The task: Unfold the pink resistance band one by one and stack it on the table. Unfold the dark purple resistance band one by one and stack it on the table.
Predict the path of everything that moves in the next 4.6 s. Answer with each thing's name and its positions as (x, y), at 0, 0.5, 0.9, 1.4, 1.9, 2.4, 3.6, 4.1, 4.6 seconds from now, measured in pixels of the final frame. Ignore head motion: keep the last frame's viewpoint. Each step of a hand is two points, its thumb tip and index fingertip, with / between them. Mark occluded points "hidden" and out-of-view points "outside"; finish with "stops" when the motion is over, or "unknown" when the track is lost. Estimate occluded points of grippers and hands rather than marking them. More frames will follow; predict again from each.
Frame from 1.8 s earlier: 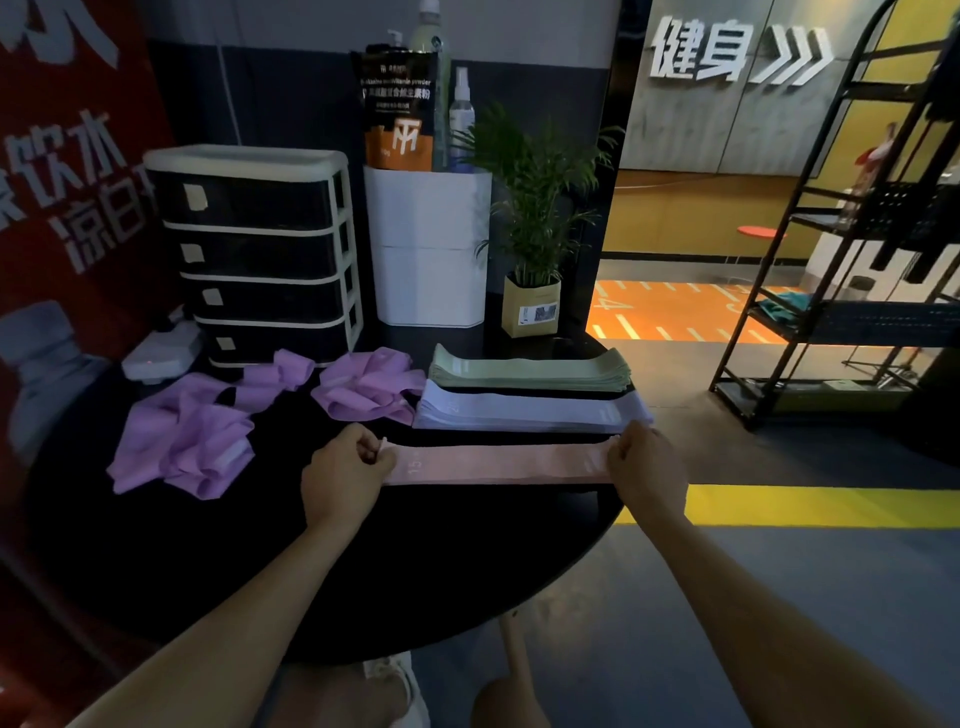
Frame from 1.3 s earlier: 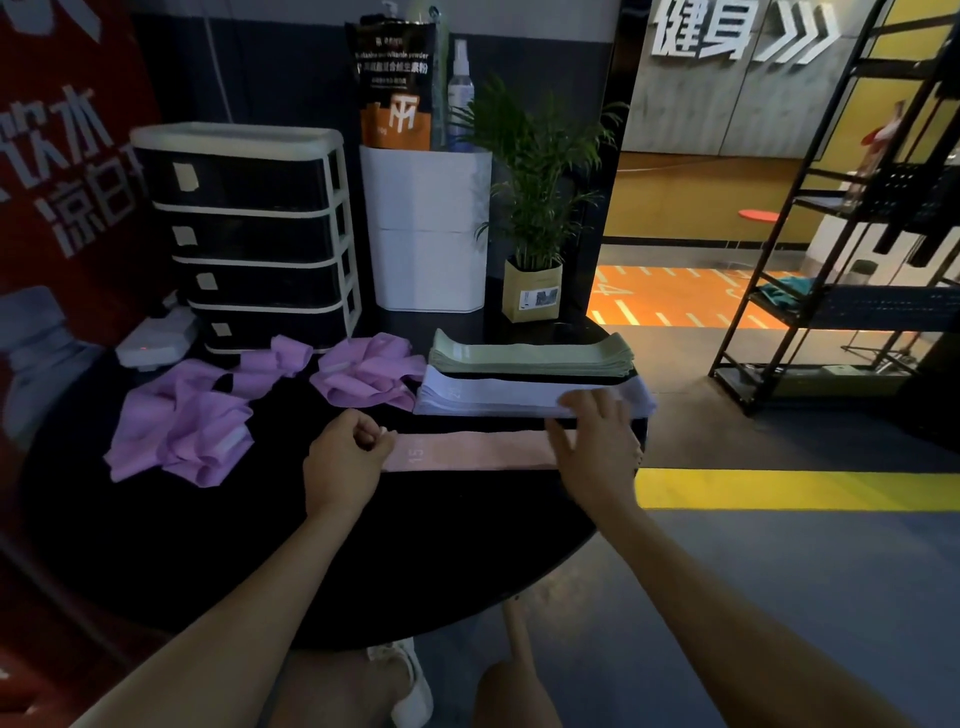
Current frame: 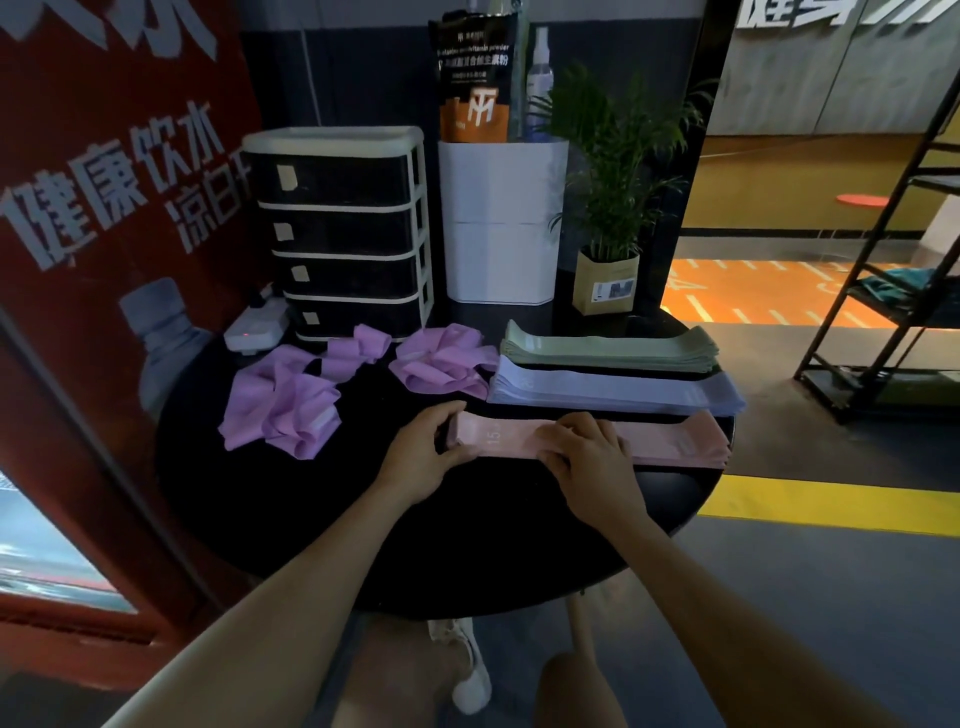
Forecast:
purple resistance band: (266, 387) (266, 387) (277, 381) (271, 353) (332, 253) (343, 282) (347, 345) (415, 354) (452, 511)
left hand: (477, 449)/(461, 399) (353, 405)/(352, 385) (276, 415)/(261, 390) (232, 349)/(239, 342) (218, 228)/(225, 228) (272, 218)/(286, 237) (349, 211)/(352, 231) (371, 420)/(350, 405) (316, 486)/(305, 481)
right hand: (543, 447)/(539, 435) (423, 426)/(412, 402) (335, 392)/(332, 378) (318, 329)/(312, 337) (349, 170)/(346, 177) (384, 175)/(360, 171) (358, 180)/(353, 195) (526, 259)/(519, 280) (608, 462)/(601, 486)

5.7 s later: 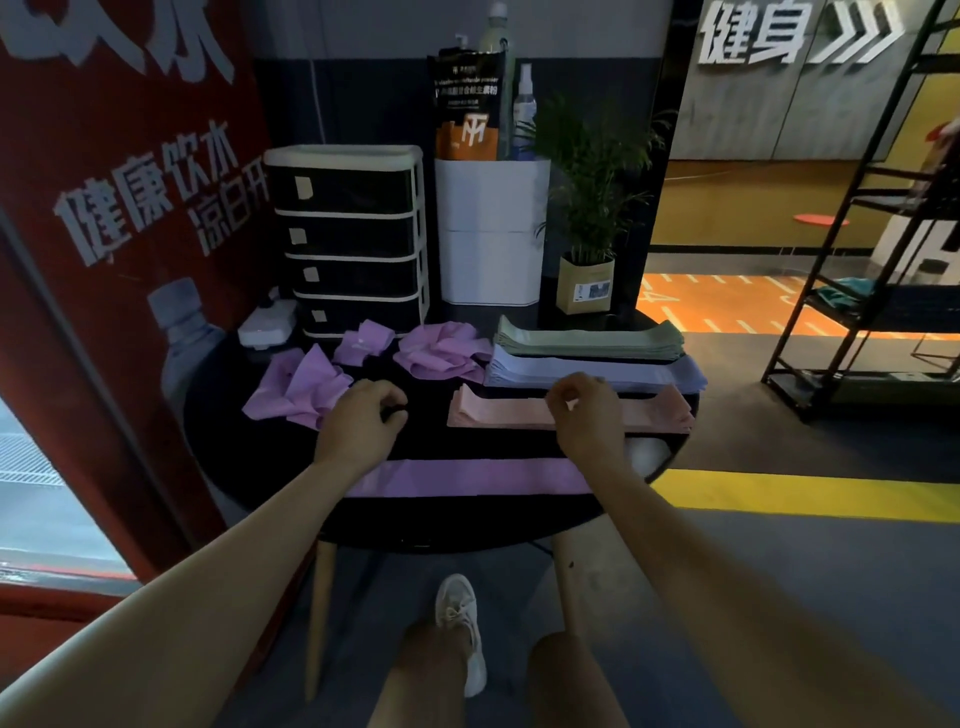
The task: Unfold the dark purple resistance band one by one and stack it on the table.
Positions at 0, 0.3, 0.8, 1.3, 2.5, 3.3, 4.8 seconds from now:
purple resistance band: (441, 347) (441, 347) (441, 342) (444, 299) (367, 276) (381, 273) (376, 310)
left hand: (399, 411)/(400, 401) (408, 367)/(410, 355) (413, 352)/(415, 339) (427, 289)/(413, 266) (354, 194)/(372, 195) (306, 283)/(315, 301) (379, 311)/(364, 314)
right hand: (555, 396)/(553, 396) (490, 353)/(486, 351) (477, 344)/(468, 337) (452, 233)/(443, 231) (364, 208)/(371, 205) (486, 229)/(488, 217) (398, 286)/(391, 283)

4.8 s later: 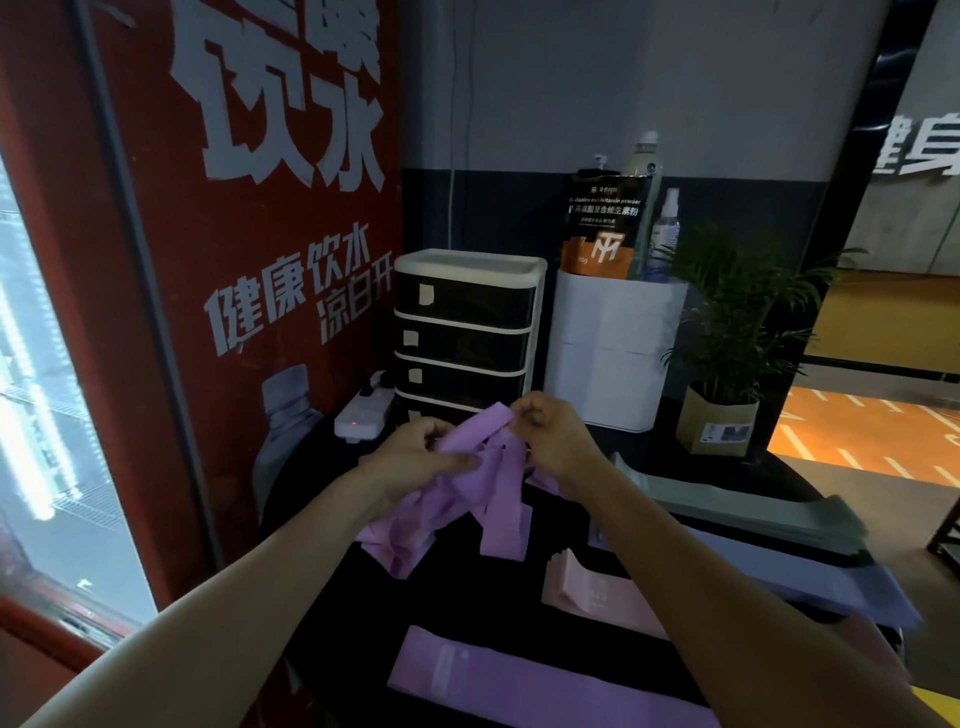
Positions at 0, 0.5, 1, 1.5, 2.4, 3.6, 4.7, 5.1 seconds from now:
purple resistance band: (480, 447) (472, 458) (461, 459) (455, 460) (506, 420) (451, 421) (503, 445) (546, 470)
left hand: (485, 454)/(466, 449) (441, 440)/(458, 446) (457, 429)/(477, 434) (450, 423)/(476, 428) (408, 433)/(419, 428) (436, 327)/(445, 301) (472, 450)/(480, 461) (539, 403)/(539, 384)
right hand: (509, 422)/(503, 422) (498, 437)/(500, 433) (493, 436)/(471, 442) (464, 477)/(477, 470) (580, 405)/(578, 401) (529, 339)/(525, 339) (612, 364)/(596, 353) (573, 351)/(550, 335)

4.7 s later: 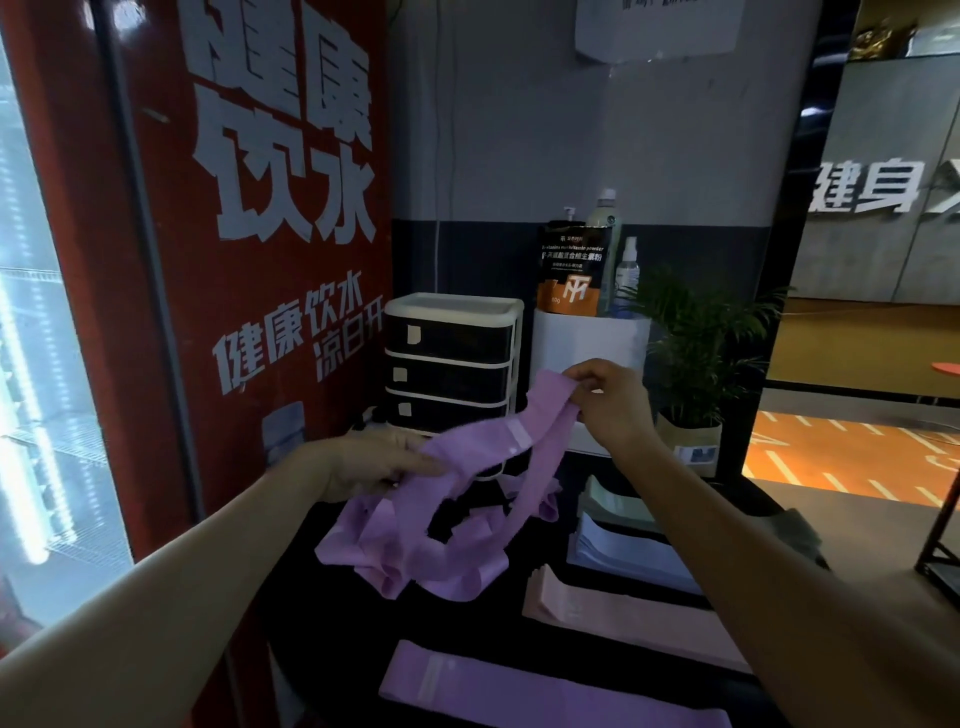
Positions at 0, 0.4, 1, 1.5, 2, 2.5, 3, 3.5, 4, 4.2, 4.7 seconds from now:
purple resistance band: (480, 465) (518, 486) (505, 497) (522, 479) (522, 502) (528, 507) (548, 688) (555, 726) outside (555, 719) (555, 719)
left hand: (452, 470)/(459, 479) (509, 427)/(508, 410) (516, 415)/(518, 392) (503, 348)/(505, 348) (537, 362)/(534, 347) (454, 378)/(450, 373) (399, 574)/(398, 588) (400, 653)/(395, 645) (403, 651)/(399, 638) (422, 620)/(415, 613) (426, 570)/(437, 534)
right hand: (575, 392)/(560, 382) (538, 381)/(517, 368) (548, 386)/(532, 377) (536, 399)/(510, 373) (525, 406)/(515, 386) (619, 606)/(627, 608) (707, 694)/(714, 689) (731, 721)/outside outside/(732, 692) (659, 659)/(661, 638) (508, 564)/(508, 546)

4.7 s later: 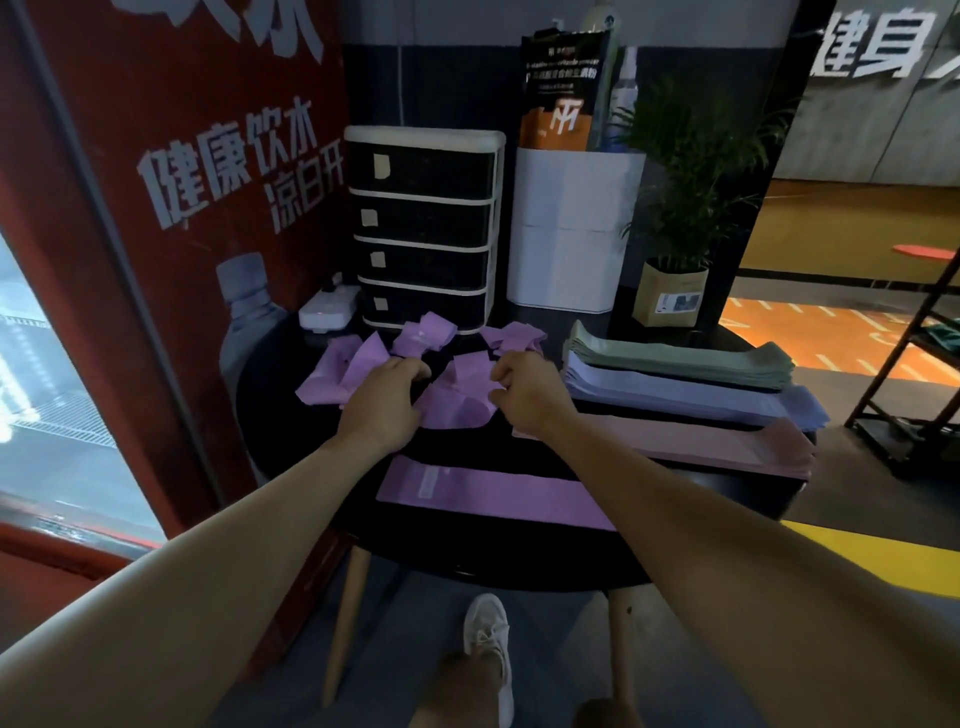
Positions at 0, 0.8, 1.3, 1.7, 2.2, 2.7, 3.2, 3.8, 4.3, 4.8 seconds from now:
purple resistance band: (459, 392) (471, 340) (490, 313) (440, 301) (486, 382) (470, 317) (471, 324) (508, 336) (528, 333) (522, 348)
left hand: (415, 400)/(423, 368) (451, 356)/(432, 343) (438, 257)/(444, 257) (417, 174)/(431, 171) (456, 163)/(456, 175) (442, 140)/(457, 145) (449, 108)/(468, 108) (522, 135)/(530, 105) (548, 142)/(546, 125) (400, 238)/(392, 240)
right hand: (498, 389)/(496, 375) (495, 287)/(475, 287) (498, 222)/(485, 215) (498, 162)/(485, 158) (523, 149)/(506, 153) (491, 147)/(486, 166) (484, 125)/(482, 129) (526, 133)/(542, 108) (528, 259)/(518, 241) (614, 428)/(629, 431)

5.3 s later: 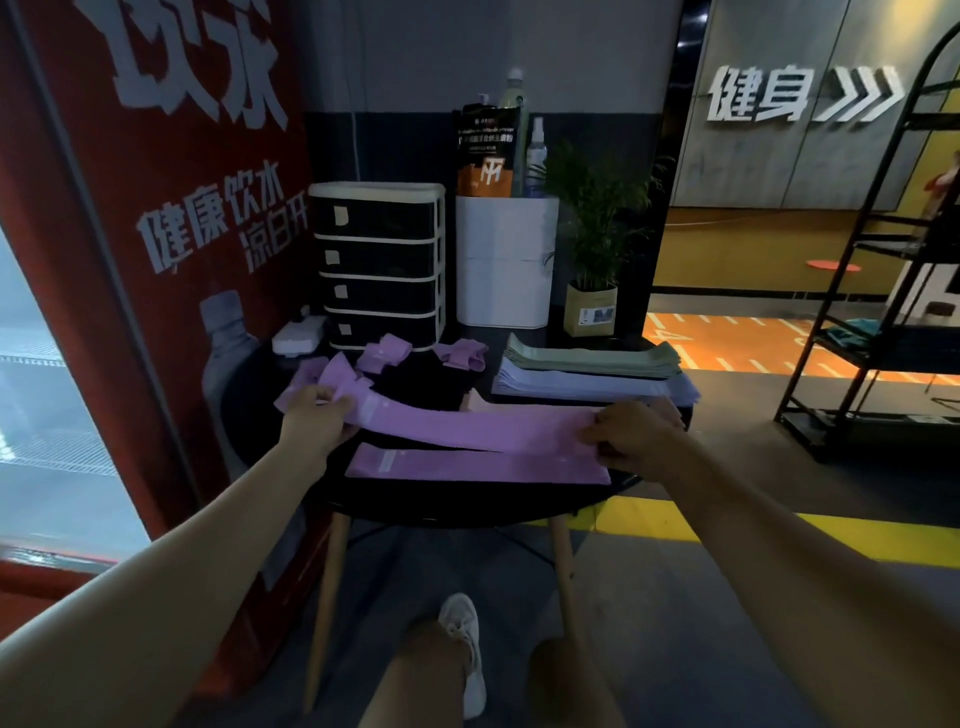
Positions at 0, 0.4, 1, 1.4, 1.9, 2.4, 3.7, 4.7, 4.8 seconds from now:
purple resistance band: (473, 429) (483, 462) (481, 464) (483, 465) (480, 466) (482, 465) (483, 480) stops
purple resistance band: (307, 378) (307, 378) (307, 378) (307, 378) (307, 378) (307, 378) (349, 364) (383, 291) (387, 299)
left hand: (348, 399)/(341, 404) (365, 443)/(358, 441) (369, 455)/(355, 448) (364, 457)/(349, 449) (380, 472)/(362, 430) (381, 466)/(367, 428) (332, 361)/(332, 365) (367, 210)/(367, 213) (368, 205)/(375, 206)
right hand: (580, 443)/(597, 435) (596, 464)/(599, 471) (598, 455)/(602, 431) (434, 468)/(445, 435) (433, 469)/(445, 434) (433, 469)/(444, 442) (383, 348)/(379, 351) (392, 214)/(397, 207) (391, 205)/(396, 201)

